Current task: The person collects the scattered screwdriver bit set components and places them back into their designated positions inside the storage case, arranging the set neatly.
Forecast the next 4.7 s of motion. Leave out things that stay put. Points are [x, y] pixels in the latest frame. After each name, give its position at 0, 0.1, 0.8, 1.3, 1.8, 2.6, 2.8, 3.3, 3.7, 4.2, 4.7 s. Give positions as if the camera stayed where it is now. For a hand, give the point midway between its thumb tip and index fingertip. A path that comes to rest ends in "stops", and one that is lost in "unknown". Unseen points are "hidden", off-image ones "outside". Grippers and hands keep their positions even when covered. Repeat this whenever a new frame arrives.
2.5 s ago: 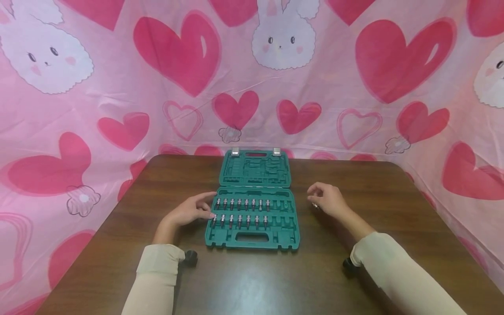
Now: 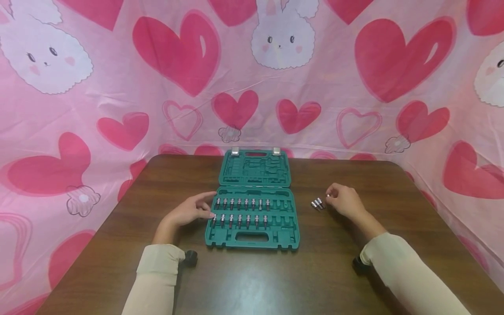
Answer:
silver socket screwdriver bit: [328, 197] [327, 196] [312, 194] [303, 194] [295, 194] [282, 198] [280, 198] [276, 200] stops
right hand: [330, 198] [328, 196] [313, 195] [303, 194] [295, 195] [281, 199] [279, 199] [276, 202] stops

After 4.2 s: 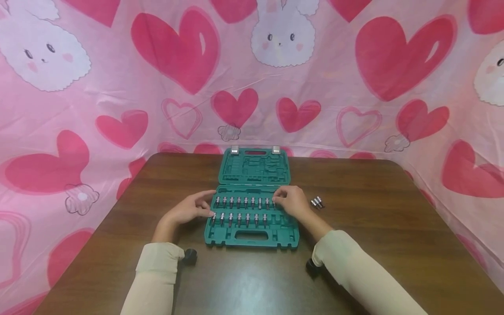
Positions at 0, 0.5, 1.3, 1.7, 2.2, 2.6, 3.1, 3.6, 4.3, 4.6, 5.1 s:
right hand: [274, 199] [274, 200] [284, 197] [295, 196] [303, 197] [309, 198] [316, 197] [319, 199] [324, 199] [325, 200] [329, 201]

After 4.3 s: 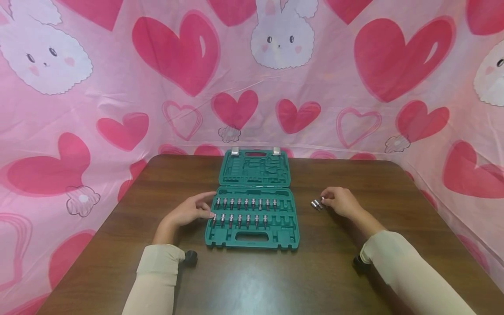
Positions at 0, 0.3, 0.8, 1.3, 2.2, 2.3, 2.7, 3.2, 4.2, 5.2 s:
silver socket screwdriver bit: [323, 199] [325, 200] [329, 201] [320, 199] [308, 195] [306, 195] [300, 197] [294, 199] [278, 206] [273, 214]
right hand: [324, 200] [325, 201] [329, 202] [321, 200] [307, 197] [305, 197] [300, 199] [294, 200] [278, 206] [272, 216]

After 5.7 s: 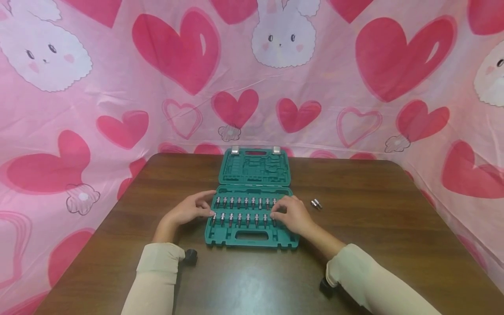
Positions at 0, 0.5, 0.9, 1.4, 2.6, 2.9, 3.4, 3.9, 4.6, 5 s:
right hand: [271, 216] [271, 217] [271, 217] [271, 216] [284, 205] [291, 201] [299, 197] [308, 194] [316, 200] [317, 203]

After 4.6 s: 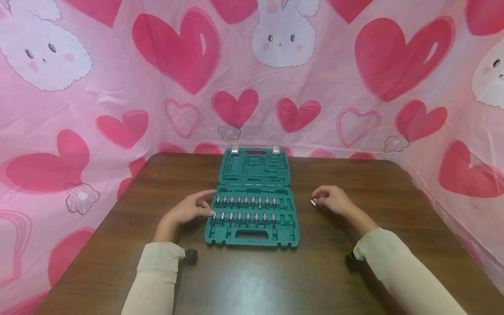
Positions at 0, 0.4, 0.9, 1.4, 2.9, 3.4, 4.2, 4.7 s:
silver socket screwdriver bit: hidden [317, 200] [320, 200] [316, 194] [296, 194] [290, 196] [285, 198] [282, 200]
right hand: [315, 200] [317, 202] [319, 203] [316, 196] [295, 196] [289, 197] [284, 199] [280, 201]

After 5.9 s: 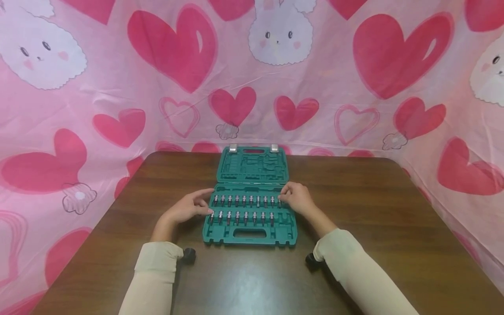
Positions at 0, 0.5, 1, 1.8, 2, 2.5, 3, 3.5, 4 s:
right hand: [281, 197] [288, 192] [297, 194] [307, 198] [309, 200] [309, 204] [310, 204] [311, 203] [306, 200]

